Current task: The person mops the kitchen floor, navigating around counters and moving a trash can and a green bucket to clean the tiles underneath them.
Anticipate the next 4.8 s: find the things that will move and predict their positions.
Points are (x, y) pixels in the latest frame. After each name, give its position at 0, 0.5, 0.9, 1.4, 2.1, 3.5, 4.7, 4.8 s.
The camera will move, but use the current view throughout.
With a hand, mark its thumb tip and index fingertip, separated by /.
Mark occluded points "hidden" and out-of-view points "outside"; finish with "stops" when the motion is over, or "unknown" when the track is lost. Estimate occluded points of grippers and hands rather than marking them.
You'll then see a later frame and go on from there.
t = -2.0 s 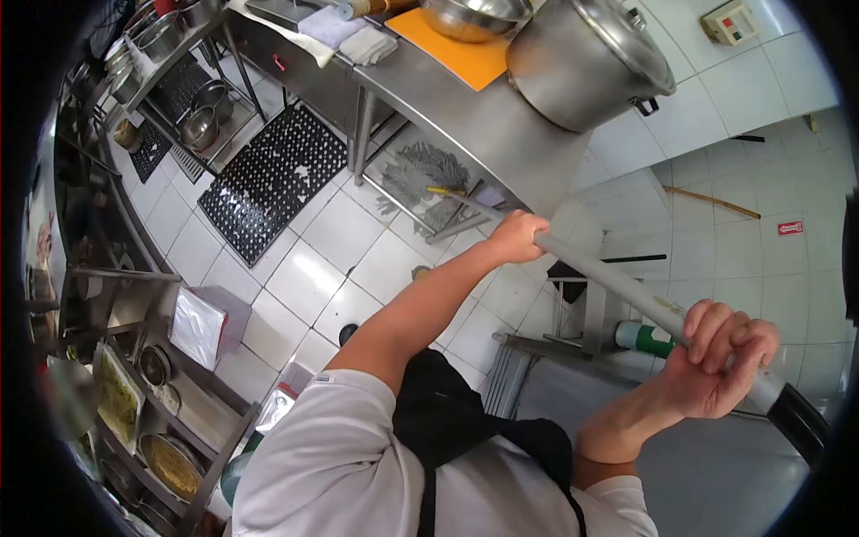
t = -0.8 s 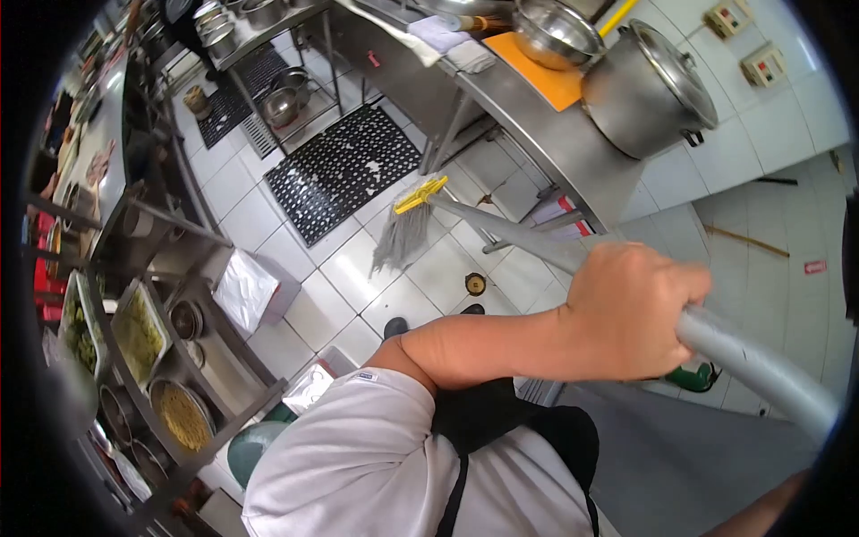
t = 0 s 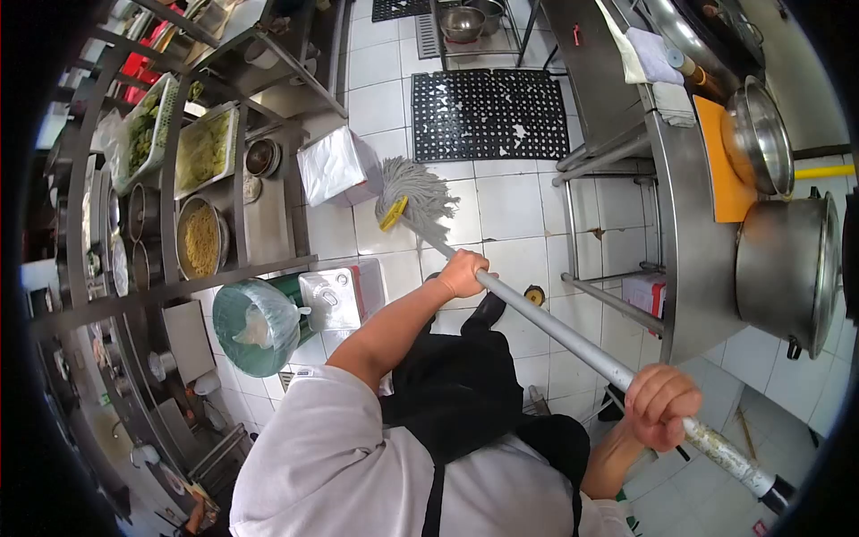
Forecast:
grey string mop with long handle: (494, 285) (525, 283) (369, 130) (318, 64) outside outside outside outside
left hand: (496, 276)/(479, 277) (530, 244)/(515, 255) (439, 138)/(414, 127) (384, 96)/(361, 96) outside outside outside outside

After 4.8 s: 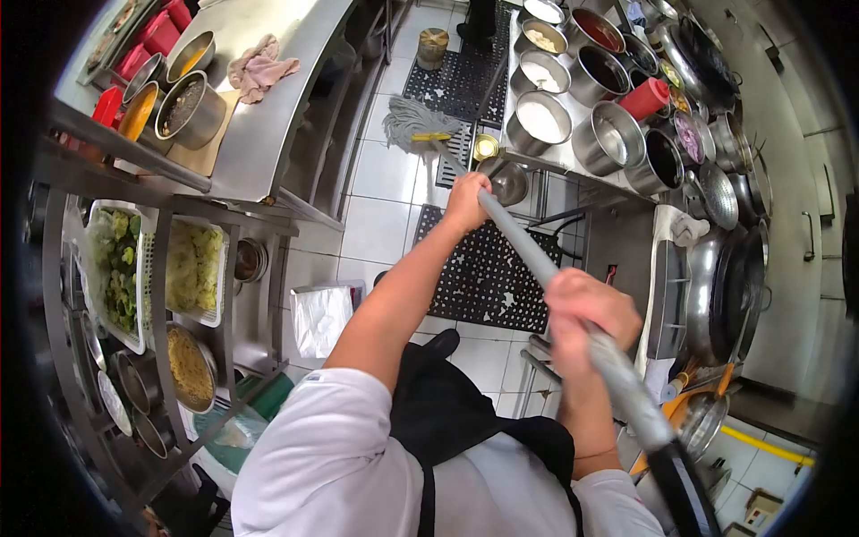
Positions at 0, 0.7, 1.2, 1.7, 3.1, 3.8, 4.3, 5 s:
grey string mop with long handle: (497, 215) (419, 159) (390, 131) (373, 131) (381, 95) outside outside outside
left hand: (495, 197)/(483, 193) (434, 175)/(418, 168) (432, 166)/(410, 167) (414, 163)/(400, 167) (402, 108)/(391, 112) outside/(447, 5) outside outside
right hand: (556, 308)/(560, 310) (480, 245)/(487, 249) (492, 127)/(536, 153) (371, 155)/(432, 178) (367, 67)/(377, 84) unknown

